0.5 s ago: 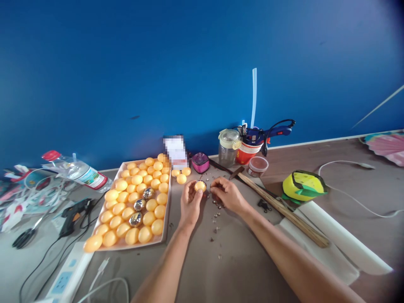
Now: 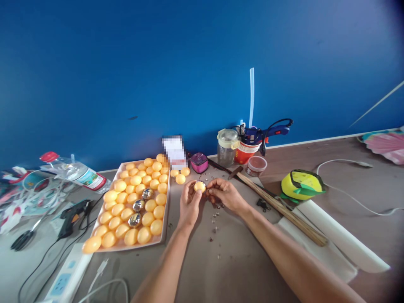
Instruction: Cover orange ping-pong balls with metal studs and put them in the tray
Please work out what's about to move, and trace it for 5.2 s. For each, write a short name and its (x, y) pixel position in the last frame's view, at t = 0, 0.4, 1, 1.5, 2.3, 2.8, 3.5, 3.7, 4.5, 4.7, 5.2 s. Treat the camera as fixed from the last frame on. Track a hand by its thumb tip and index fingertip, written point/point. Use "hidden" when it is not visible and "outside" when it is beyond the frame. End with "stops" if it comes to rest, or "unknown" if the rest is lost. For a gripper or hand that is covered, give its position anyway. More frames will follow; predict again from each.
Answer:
right hand: (208, 191)/(209, 188) (208, 190)/(209, 190) (208, 189)/(210, 190) (207, 188)/(211, 190) (211, 201)/(209, 196) (210, 198)/(206, 195) (206, 203)/(207, 200) (207, 199)/(208, 201) (210, 186)/(209, 189) (210, 188)/(209, 187) (208, 190)/(208, 189)

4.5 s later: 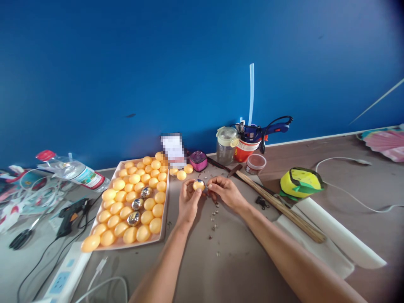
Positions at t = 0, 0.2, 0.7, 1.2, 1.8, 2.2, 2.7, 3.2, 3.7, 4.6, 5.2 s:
right hand: (209, 185)/(208, 187) (209, 186)/(208, 185) (207, 188)/(207, 187) (207, 188)/(208, 188) (208, 188)/(209, 189) (208, 188)/(210, 190) (207, 189)/(211, 189) (208, 192)/(207, 190) (210, 214)/(207, 208) (209, 184)/(213, 188) (209, 188)/(209, 188)

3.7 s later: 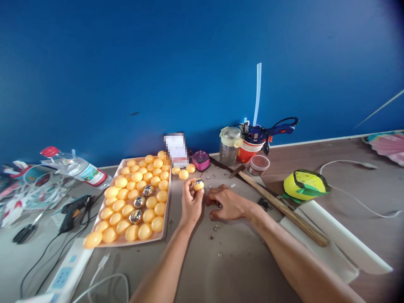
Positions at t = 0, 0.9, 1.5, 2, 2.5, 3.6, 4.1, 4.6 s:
partly studded orange ping-pong ball: (198, 184) (201, 185) (202, 187) (204, 188) stops
left hand: (202, 189)/(196, 180) (204, 188)/(199, 181) (205, 190)/(199, 180) (206, 190)/(201, 183) (206, 191)/(201, 182) (209, 192)/(205, 183) stops
right hand: (212, 214)/(209, 208) (212, 184)/(216, 188) (211, 188)/(211, 188) (211, 187)/(212, 186) (211, 188)/(210, 188) (212, 188)/(214, 189) stops

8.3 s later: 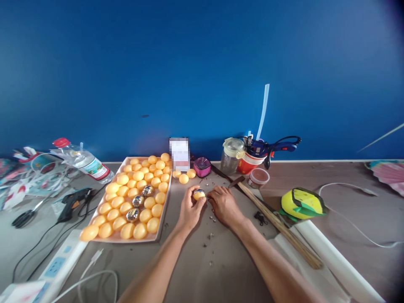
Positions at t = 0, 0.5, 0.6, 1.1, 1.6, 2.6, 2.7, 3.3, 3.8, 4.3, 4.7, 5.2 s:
partly studded orange ping-pong ball: (199, 194) (197, 194) (197, 193) (200, 192) (200, 194) (202, 196) (200, 193) (195, 190) (194, 191) stops
left hand: (204, 197)/(200, 189) (202, 196)/(198, 187) (202, 196)/(198, 187) (204, 196)/(201, 186) (205, 197)/(202, 186) (206, 199)/(204, 189) (203, 196)/(200, 187) (198, 193)/(194, 184) stops
right hand: (211, 198)/(208, 199) (211, 197)/(208, 199) (211, 196)/(208, 198) (208, 196)/(207, 198) (208, 197)/(208, 199) (210, 197)/(212, 198) (209, 196)/(211, 198) (218, 187)/(218, 189) (214, 195)/(212, 194) (206, 200)/(201, 189) (204, 209)/(200, 196) (207, 210)/(207, 198)

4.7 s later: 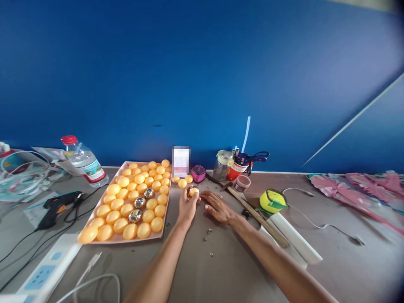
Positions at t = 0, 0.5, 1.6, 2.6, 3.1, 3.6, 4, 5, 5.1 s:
right hand: (205, 206)/(200, 197) (206, 208)/(205, 199) (206, 201)/(204, 197) (198, 232)/(200, 206) (201, 259)/(201, 227) (197, 214)/(200, 198) (197, 203)/(199, 202) (205, 202)/(204, 205) (203, 201)/(204, 205)

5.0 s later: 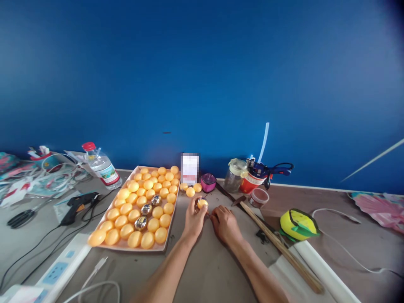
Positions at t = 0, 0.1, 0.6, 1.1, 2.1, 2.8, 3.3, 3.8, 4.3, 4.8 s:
right hand: (213, 215)/(213, 218) (211, 214)/(213, 219) (209, 221)/(208, 220) (209, 220)/(208, 222) (218, 210)/(212, 207) (216, 205)/(215, 207) (217, 206)/(217, 205) (216, 208)/(216, 209) (219, 208)/(219, 209) (217, 209)/(217, 212)

